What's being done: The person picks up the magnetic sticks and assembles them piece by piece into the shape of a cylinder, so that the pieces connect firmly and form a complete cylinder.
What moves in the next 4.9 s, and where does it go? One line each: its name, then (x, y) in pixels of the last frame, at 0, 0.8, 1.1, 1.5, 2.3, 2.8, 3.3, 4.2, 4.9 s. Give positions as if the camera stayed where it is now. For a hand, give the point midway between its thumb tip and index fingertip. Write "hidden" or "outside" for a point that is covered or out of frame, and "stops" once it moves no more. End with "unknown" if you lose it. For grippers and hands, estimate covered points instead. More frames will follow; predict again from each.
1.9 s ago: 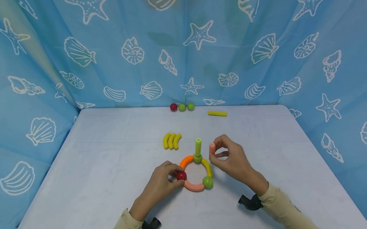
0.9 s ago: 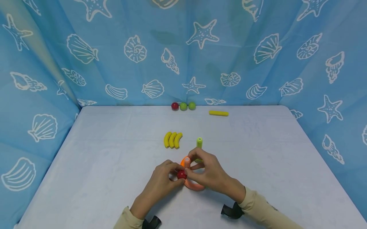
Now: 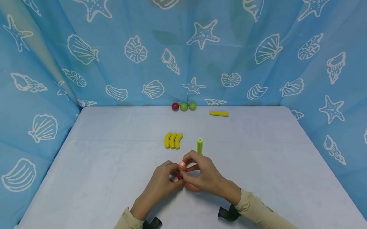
right hand: (184, 167) (185, 168) (195, 167) (207, 165) (218, 150) (219, 142) (220, 132) (219, 120) (216, 112)

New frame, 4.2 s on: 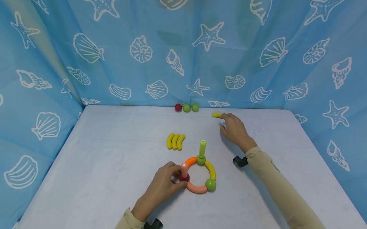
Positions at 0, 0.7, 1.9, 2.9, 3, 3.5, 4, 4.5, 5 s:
yellow straight magnetic stick: (221, 116) (220, 115) (222, 119) (224, 138) (225, 140) (223, 147) (219, 157) (217, 165) (215, 172)
right hand: (222, 122) (219, 114) (222, 119) (224, 136) (225, 137) (223, 144) (220, 154) (218, 162) (216, 170)

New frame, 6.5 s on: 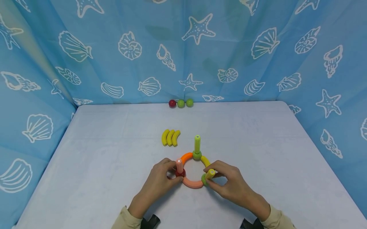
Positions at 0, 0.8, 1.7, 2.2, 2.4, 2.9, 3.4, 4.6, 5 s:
left hand: (185, 171) (186, 171) (188, 173) (186, 173) (182, 171) (162, 150) (157, 129) (171, 106) (176, 103)

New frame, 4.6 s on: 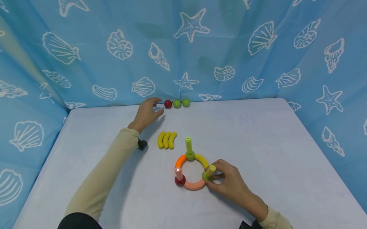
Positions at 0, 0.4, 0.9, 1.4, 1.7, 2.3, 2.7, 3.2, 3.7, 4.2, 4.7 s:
red magnetic ball: (168, 104) (168, 104) (169, 103) (167, 102) (158, 105) (148, 109) (146, 114) (142, 124) (142, 135) (142, 142) (148, 149)
left hand: (166, 106) (171, 103) (176, 104) (173, 106) (165, 107) (156, 110) (154, 115) (151, 124) (150, 135) (150, 143) (157, 150)

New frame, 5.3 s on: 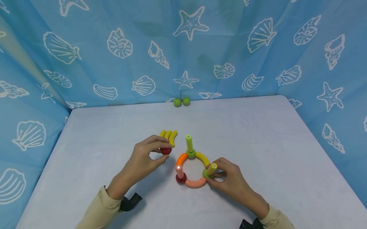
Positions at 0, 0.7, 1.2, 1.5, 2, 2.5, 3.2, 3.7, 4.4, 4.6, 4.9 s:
red magnetic ball: (166, 149) (188, 135) (193, 137) (194, 138) (194, 138) (193, 138) (193, 137) (193, 137) (198, 138) stops
left hand: (174, 151) (195, 137) (200, 139) (201, 139) (201, 140) (200, 139) (186, 144) (174, 153) (159, 152) (158, 149) (156, 143)

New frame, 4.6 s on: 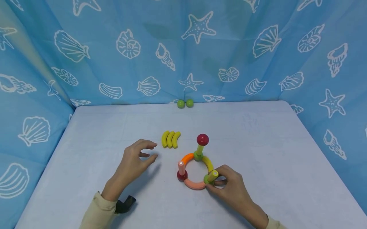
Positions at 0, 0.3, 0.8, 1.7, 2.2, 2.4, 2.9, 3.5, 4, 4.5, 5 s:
left hand: (162, 149) (160, 143) (161, 132) (167, 116) (172, 109) (174, 108) (177, 105) (182, 105) (186, 106) (186, 107) (182, 107)

